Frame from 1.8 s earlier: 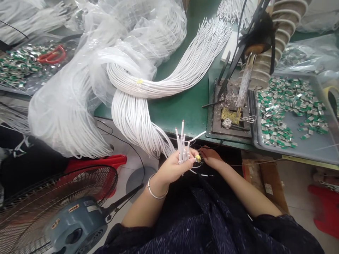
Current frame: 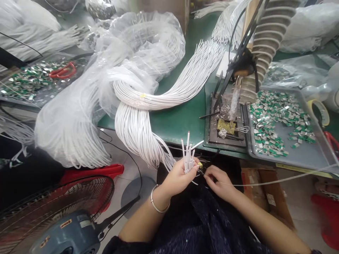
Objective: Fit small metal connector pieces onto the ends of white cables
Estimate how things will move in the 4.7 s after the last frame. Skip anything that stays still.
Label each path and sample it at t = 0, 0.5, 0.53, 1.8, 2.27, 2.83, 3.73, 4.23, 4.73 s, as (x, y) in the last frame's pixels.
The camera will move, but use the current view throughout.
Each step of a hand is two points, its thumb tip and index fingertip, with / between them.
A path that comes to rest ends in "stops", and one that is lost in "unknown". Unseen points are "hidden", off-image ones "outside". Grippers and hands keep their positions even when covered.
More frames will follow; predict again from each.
bunch of white cables: (189, 159) (209, 149) (210, 148) (210, 139) (204, 134) (205, 132) (210, 131) (212, 129) (213, 127)
thin solder wire: (265, 183) (286, 188) (287, 188) (284, 176) (282, 177) (281, 175) (280, 181) stops
small green and metal connector: hidden (228, 162) (228, 162) (227, 152) (227, 139) (226, 136) (228, 133) (231, 131) (231, 129)
left hand: (201, 165)/(198, 168) (229, 159)/(222, 156) (230, 159)/(223, 157) (227, 150)/(220, 151) (221, 136)/(219, 140) (223, 134)/(220, 138) (226, 135)/(224, 132) (229, 133)/(224, 131) (229, 133)/(226, 130)
right hand: (205, 175)/(206, 180) (229, 164)/(229, 174) (228, 164)/(228, 174) (238, 157)/(231, 155) (237, 150)/(232, 146) (236, 148)/(230, 144) (236, 146)/(231, 141) (237, 146)/(232, 140) (237, 144)/(232, 137)

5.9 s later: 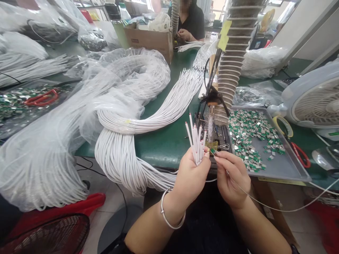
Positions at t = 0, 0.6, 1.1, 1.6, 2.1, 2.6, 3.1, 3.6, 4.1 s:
bunch of white cables: hidden (198, 152) (192, 157) (198, 158) (197, 150) (198, 147) (198, 147) (197, 154) (183, 161)
thin solder wire: (261, 203) (260, 204) (263, 208) (260, 210) (262, 194) (262, 195) (262, 194) (263, 199) (260, 212)
small green and metal connector: (213, 151) (213, 154) (211, 162) (209, 160) (209, 152) (208, 149) (208, 149) (208, 154) (211, 176)
right hand: (219, 164)/(213, 158) (219, 167)/(214, 162) (217, 165)/(213, 163) (219, 167)/(212, 157) (220, 165)/(214, 160) (219, 163)/(213, 158) (220, 162)/(214, 158) (219, 168)/(212, 163) (223, 178)/(216, 173)

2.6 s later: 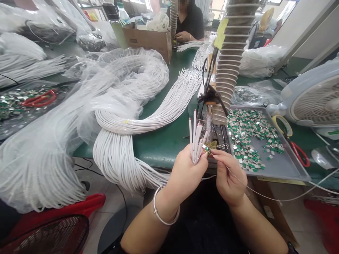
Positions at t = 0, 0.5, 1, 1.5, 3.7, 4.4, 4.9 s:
bunch of white cables: (196, 147) (196, 147) (195, 154) (181, 161) (179, 162) (171, 161) (188, 174)
thin solder wire: (261, 195) (261, 194) (261, 200) (259, 212) (226, 251) outside (251, 224)
small green and metal connector: (207, 149) (207, 149) (207, 154) (210, 176) hidden hidden hidden
left hand: (207, 154)/(206, 157) (207, 154)/(206, 157) (206, 159)/(208, 163) (194, 161)/(199, 175) (193, 162)/(191, 165) (187, 162)/(187, 166) (206, 180)/(207, 184)
right hand: (218, 163)/(212, 158) (218, 162)/(212, 158) (218, 168)/(210, 163) (222, 178)/(215, 173) (196, 193)/(191, 189) (199, 201)/(192, 202) (203, 185)/(201, 191)

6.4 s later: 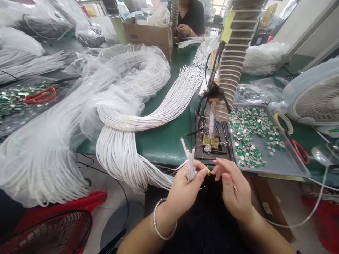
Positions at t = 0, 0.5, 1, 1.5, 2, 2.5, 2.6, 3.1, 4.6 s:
bunch of white cables: (190, 167) (191, 167) (188, 164) (188, 164) (193, 160) (195, 157) (195, 157) (195, 156) (196, 146)
thin solder wire: (270, 222) (289, 232) (318, 226) (310, 212) (293, 223) (267, 207) (267, 206) (265, 206) (262, 201)
small green and metal connector: hidden hidden hidden (246, 154) (236, 158) (214, 157) (214, 157) (214, 157) (214, 148)
left hand: (206, 169)/(205, 173) (208, 168)/(205, 173) (206, 165)/(203, 170) (205, 164)/(203, 170) (208, 160)/(206, 166) (210, 160)/(208, 171) (210, 160)/(207, 171) (210, 160)/(207, 166) (210, 150)/(208, 150)
right hand: (223, 174)/(214, 165) (225, 195)/(213, 197) (245, 158)/(240, 158) (248, 154)/(242, 153) (240, 157)/(234, 155) (218, 159)/(216, 159) (218, 159)/(215, 159) (218, 161)/(215, 161) (221, 159)/(215, 155)

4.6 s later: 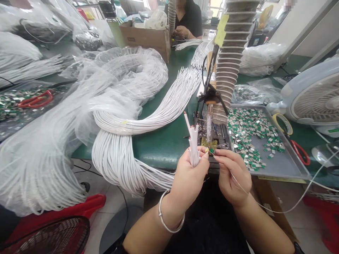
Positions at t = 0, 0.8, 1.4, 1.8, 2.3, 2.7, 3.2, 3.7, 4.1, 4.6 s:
bunch of white cables: (194, 150) (194, 156) (194, 151) (194, 148) (192, 145) (192, 145) (193, 150) (184, 161) (186, 158) (184, 156)
thin solder wire: (262, 207) (272, 217) (272, 218) (263, 200) (263, 199) (263, 200) (264, 204) (292, 223) (309, 214) (301, 215)
small green and metal connector: (212, 151) (212, 158) (208, 154) (209, 151) (209, 149) (209, 149) (207, 151) (222, 191) hidden hidden
small green and metal connector: hidden hidden hidden hidden hidden hidden hidden hidden (242, 152) (248, 148)
left hand: (208, 153)/(207, 154) (209, 159)/(207, 165) (210, 158)/(206, 165) (208, 154)/(205, 161) (207, 152)/(203, 158) (207, 152)/(203, 158) (205, 156)/(203, 162) (202, 163)/(202, 175) (198, 171)/(199, 167) (197, 162)/(197, 159)
right hand: (220, 163)/(213, 159) (219, 163)/(213, 157) (222, 165)/(216, 154) (221, 163)/(214, 158) (219, 161)/(212, 157) (219, 160)/(212, 157) (219, 165)/(211, 160) (251, 167)/(243, 161) (244, 151)/(243, 151) (250, 150)/(246, 152)

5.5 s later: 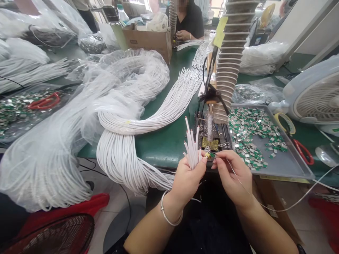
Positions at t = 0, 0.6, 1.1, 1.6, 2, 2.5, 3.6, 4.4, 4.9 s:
bunch of white cables: (193, 152) (192, 152) (191, 150) (192, 149) (193, 147) (194, 146) (196, 151) (197, 146) (196, 144)
thin solder wire: (265, 207) (270, 214) (262, 204) (262, 209) (260, 203) (261, 208) (270, 213) (265, 196) (263, 194)
small green and metal connector: (213, 155) (209, 154) (209, 152) (210, 151) (212, 151) (213, 149) (212, 160) (210, 151) (210, 148)
left hand: (208, 157)/(207, 157) (207, 156)/(206, 156) (207, 155)/(206, 154) (208, 154)/(207, 153) (209, 152)/(207, 151) (212, 151)/(208, 150) (210, 159)/(208, 163) (209, 156)/(208, 158) (208, 152)/(208, 154)
right hand: (218, 159)/(215, 157) (224, 164)/(218, 155) (221, 166)/(214, 162) (220, 164)/(212, 160) (220, 161)/(212, 156) (220, 161)/(213, 156) (218, 162)/(212, 160) (221, 163)/(215, 159) (220, 159)/(214, 156)

